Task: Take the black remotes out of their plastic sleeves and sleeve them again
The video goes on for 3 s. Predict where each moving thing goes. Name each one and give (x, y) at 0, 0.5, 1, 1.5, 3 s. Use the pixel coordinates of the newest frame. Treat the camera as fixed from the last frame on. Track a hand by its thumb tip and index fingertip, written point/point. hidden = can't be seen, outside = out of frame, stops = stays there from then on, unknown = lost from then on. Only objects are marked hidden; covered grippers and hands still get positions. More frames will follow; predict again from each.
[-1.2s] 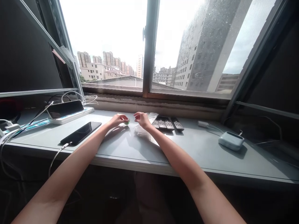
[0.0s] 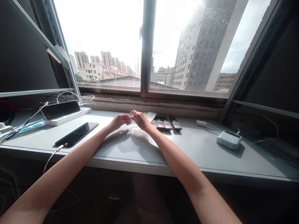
right hand: (131, 118)/(130, 115) (132, 118)/(133, 118) (131, 119)/(137, 123) (130, 117)/(137, 124) (133, 115)/(136, 118)

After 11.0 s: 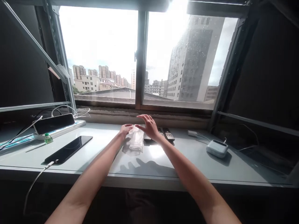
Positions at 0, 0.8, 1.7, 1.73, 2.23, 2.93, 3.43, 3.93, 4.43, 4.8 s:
clear plastic sleeve: (133, 136) (136, 136) (132, 125) (131, 124) (130, 122) (133, 121) (134, 119) (136, 118) (135, 116) (129, 119)
left hand: (135, 123)/(131, 122) (141, 124)/(137, 122) (132, 115)/(142, 118) (132, 115)/(142, 118) (125, 112)/(130, 113) (127, 116)/(138, 115) (134, 118)/(137, 117) (136, 117)/(138, 117) (136, 114)/(139, 116) (128, 115)/(132, 115)
right hand: (136, 125)/(136, 118) (142, 129)/(138, 128) (143, 129)/(137, 125) (143, 130)/(137, 125) (143, 132)/(134, 126) (142, 131)/(138, 118) (143, 132)/(136, 119) (144, 130)/(136, 119) (143, 130)/(135, 122) (142, 131)/(137, 122)

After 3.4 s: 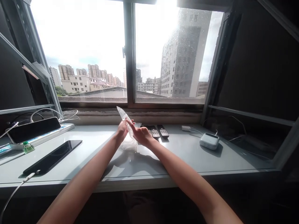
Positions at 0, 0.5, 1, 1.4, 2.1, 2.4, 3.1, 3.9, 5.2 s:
clear plastic sleeve: (126, 119) (128, 118) (127, 117) (122, 120) (112, 118) (108, 120) (100, 124) (124, 121) (119, 125)
black remote: (163, 131) (163, 131) (163, 131) (163, 131) (165, 132) (136, 118) (125, 132) (132, 127) (123, 128)
left hand: (127, 118)/(130, 117) (129, 116)/(131, 116) (128, 114)/(131, 115) (120, 116)/(124, 115) (108, 114)/(115, 114) unknown
right hand: (137, 132)/(128, 119) (138, 130)/(128, 119) (137, 130)/(127, 122) (135, 132)/(130, 122) (164, 129)/(164, 127) (141, 124)/(139, 119) (131, 137)/(128, 131) (130, 132)/(134, 122) (126, 137)/(126, 128)

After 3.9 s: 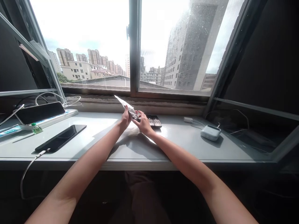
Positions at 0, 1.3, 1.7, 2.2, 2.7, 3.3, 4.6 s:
clear plastic sleeve: (127, 107) (121, 112) (129, 112) (133, 113) (114, 118) (97, 123) (94, 127)
clear plastic sleeve: hidden hidden hidden hidden (132, 123) (130, 126) (138, 113)
black remote: (134, 114) (124, 115) (130, 112) (133, 113) (117, 116) (102, 119) (97, 125)
left hand: (124, 104)/(133, 106) (113, 103)/(125, 102) (129, 105)/(132, 104) (134, 108)/(137, 108) unknown
right hand: (132, 120)/(136, 110) (129, 124)/(128, 116) (137, 121)/(133, 109) (141, 118)/(133, 114) (132, 126)/(128, 130) (131, 130)/(129, 131) (139, 113)/(143, 116)

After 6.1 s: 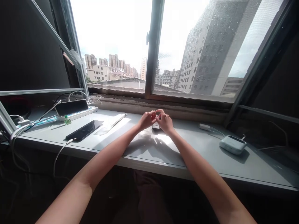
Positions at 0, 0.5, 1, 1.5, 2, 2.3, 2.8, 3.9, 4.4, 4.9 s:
clear plastic sleeve: (156, 118) (158, 113) (147, 114) (147, 113) (148, 112) (147, 109) (139, 108) (118, 105) (124, 104) (130, 103)
black remote: (170, 126) (170, 126) (170, 126) (170, 126) (170, 126) hidden hidden (145, 115) (143, 118) (145, 113)
left hand: (156, 119)/(154, 119) (159, 121)/(156, 122) (146, 105)/(155, 113) (145, 105)/(152, 108) (150, 106)/(150, 108) (147, 104)/(151, 107) (137, 105)/(143, 105) (112, 106)/(120, 101) (119, 103)/(127, 99) (134, 101)/(140, 103)
right hand: (157, 118)/(156, 113) (161, 120)/(159, 113) (155, 120)/(147, 114) (154, 119)/(149, 113) (155, 119)/(151, 111) (156, 115)/(154, 105) (153, 116)/(152, 110) (150, 120)/(147, 114) (148, 125)/(145, 118) (148, 121)/(150, 109)

